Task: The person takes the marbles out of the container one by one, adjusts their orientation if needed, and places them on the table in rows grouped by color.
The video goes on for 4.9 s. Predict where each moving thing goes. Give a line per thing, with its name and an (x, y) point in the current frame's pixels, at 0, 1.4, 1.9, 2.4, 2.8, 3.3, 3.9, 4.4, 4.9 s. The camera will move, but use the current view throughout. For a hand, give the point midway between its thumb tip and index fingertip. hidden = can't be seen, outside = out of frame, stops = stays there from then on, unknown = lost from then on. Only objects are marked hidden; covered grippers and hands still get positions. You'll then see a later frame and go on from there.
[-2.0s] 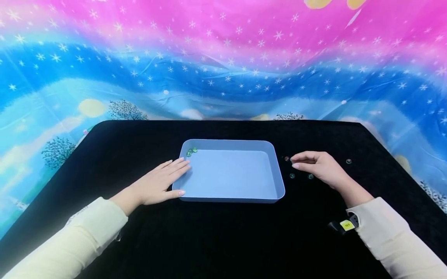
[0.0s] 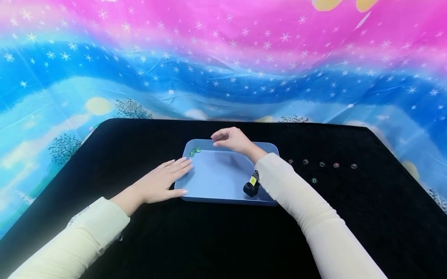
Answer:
green glass marble: (198, 150) (198, 150) (203, 151) (210, 147) (216, 146) (231, 145) (252, 154) (277, 155) (300, 160)
right hand: (214, 142) (198, 151) (205, 153) (209, 148) (216, 146) (230, 145) (254, 153) (279, 153) (305, 160)

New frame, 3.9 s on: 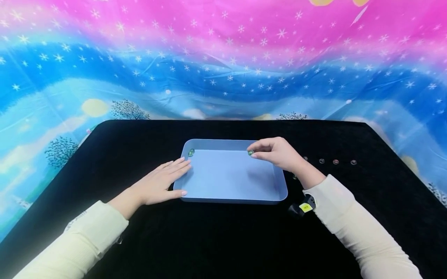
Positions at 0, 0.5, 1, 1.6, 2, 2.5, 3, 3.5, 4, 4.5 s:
green glass marble: (250, 153) (276, 153) (299, 158) (324, 167) (328, 170) (332, 174) (330, 175) stops
right hand: (252, 152) (278, 152) (304, 157) (329, 167) (332, 171) (336, 174) (334, 175) (333, 174) (335, 174) (338, 169)

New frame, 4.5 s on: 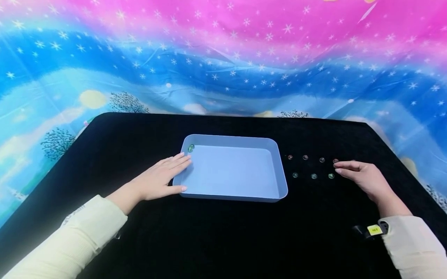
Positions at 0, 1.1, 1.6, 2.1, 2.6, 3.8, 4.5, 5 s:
right hand: (339, 169) (299, 149) (275, 136) (254, 133) (235, 132) (203, 145) (193, 146) (193, 147)

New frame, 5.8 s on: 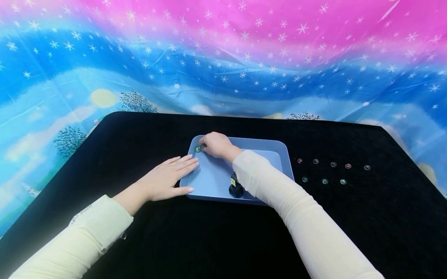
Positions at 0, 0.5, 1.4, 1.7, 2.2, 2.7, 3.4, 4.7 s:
dark green glass marble: (201, 146) (206, 147) (220, 140) (229, 141) (248, 143) (255, 149) (279, 158) (318, 173)
right hand: (202, 148) (206, 148) (221, 139) (230, 141) (249, 142) (257, 148) (281, 157) (325, 171)

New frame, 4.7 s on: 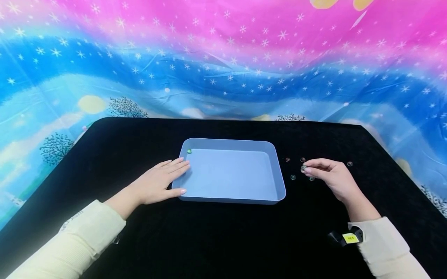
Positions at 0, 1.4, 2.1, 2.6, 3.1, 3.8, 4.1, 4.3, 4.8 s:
dark green glass marble: (304, 169) (343, 173) (342, 176) stops
right hand: (310, 167) (346, 174) (345, 177) (344, 176) (345, 176) (350, 170) (336, 165) (324, 164) (300, 154)

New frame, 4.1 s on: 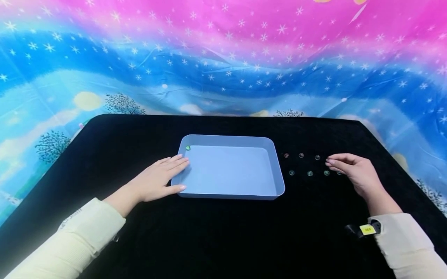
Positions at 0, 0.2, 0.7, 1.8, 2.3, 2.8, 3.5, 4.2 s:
right hand: (334, 161) (323, 160) (298, 150) (244, 131) (219, 132) (201, 140) (192, 145) (188, 148)

